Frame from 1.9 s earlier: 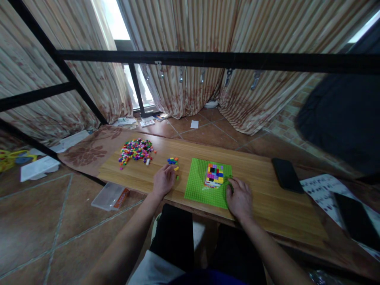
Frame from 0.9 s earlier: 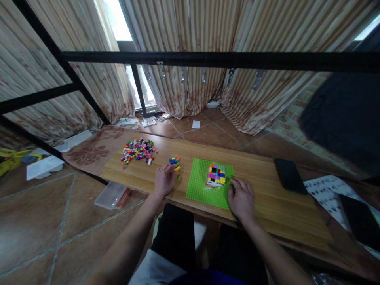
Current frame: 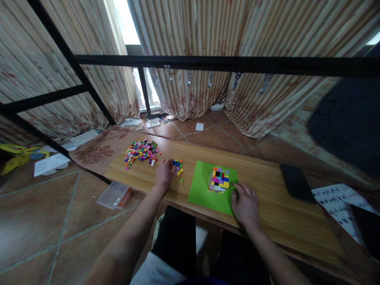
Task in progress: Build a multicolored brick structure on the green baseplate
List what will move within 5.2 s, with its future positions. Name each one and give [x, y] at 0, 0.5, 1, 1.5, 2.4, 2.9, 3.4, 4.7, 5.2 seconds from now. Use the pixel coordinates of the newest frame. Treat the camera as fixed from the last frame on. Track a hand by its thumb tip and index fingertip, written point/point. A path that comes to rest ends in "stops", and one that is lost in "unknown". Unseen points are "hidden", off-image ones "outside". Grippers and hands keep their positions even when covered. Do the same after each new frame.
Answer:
left hand: [173, 166]/[173, 161] [175, 165]/[175, 165] [178, 168]/[179, 167] [170, 171]/[172, 169] [176, 170]/[178, 171] [217, 176]/[219, 176] [221, 174]/[224, 178] [222, 180]/[226, 184] [223, 179]/[226, 181]

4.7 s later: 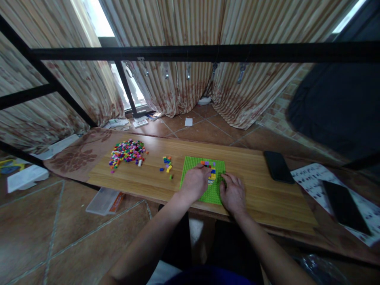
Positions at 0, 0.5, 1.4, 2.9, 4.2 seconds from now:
left hand: [209, 174]/[213, 177] [210, 172]/[213, 174] [209, 174]/[210, 177] [203, 183]/[210, 171] [160, 173]/[163, 167]

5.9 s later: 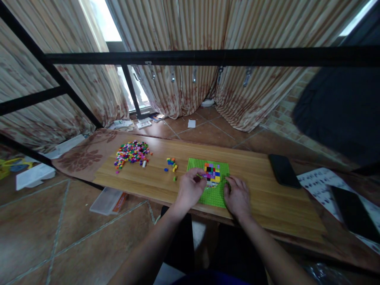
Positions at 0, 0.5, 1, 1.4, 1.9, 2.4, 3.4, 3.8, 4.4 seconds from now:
black brick: [199, 176] [199, 177] hidden hidden hidden hidden [209, 179] stops
left hand: [204, 179]/[207, 176] [202, 178]/[208, 175] [210, 176]/[211, 172] [213, 176]/[214, 174] [212, 176]/[213, 171] [213, 175]/[214, 172] [213, 174]/[207, 167] [211, 172]/[204, 167] [161, 180]/[161, 175]

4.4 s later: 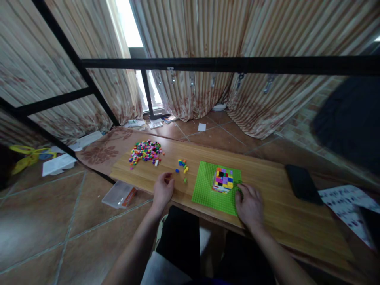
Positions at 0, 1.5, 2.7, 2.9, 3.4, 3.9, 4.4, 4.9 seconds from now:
blue brick: [177, 171] [213, 179] [217, 175] [221, 174] stops
left hand: [172, 179]/[172, 175] [213, 181]/[215, 175] [216, 177]/[217, 167] [216, 175]/[216, 167] [216, 174]/[214, 167] [219, 173]/[214, 168] [220, 173]/[216, 169] [194, 171]/[193, 169]

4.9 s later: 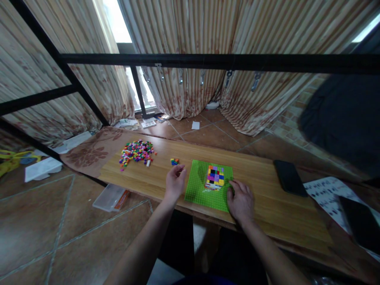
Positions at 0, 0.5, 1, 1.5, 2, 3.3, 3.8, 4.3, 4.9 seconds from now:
yellow brick: [178, 170] [178, 170] [192, 173] [209, 177] [211, 176] [210, 174] [216, 175] stops
left hand: [186, 170]/[186, 168] [176, 174]/[177, 171] [179, 172]/[180, 173] [208, 178]/[213, 178] [210, 177]/[214, 177] [208, 172]/[206, 169] [213, 174]/[207, 167] [214, 174]/[208, 168] [170, 173]/[170, 169]

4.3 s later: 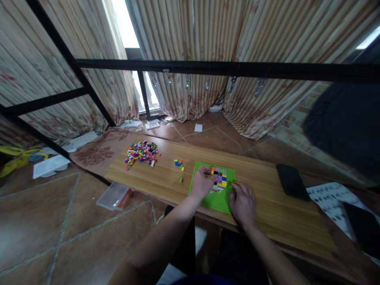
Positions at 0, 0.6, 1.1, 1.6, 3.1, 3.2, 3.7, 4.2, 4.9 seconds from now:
small dark brick: hidden hidden hidden [177, 167] [200, 172] [204, 173] [212, 175] stops
left hand: [216, 175]/[211, 170] [173, 174]/[173, 169] [177, 171]/[178, 166] [178, 168]/[181, 166] [198, 175]/[201, 172] [204, 175]/[206, 172] [212, 173]/[211, 178] [212, 174]/[211, 177] [211, 174]/[211, 174]

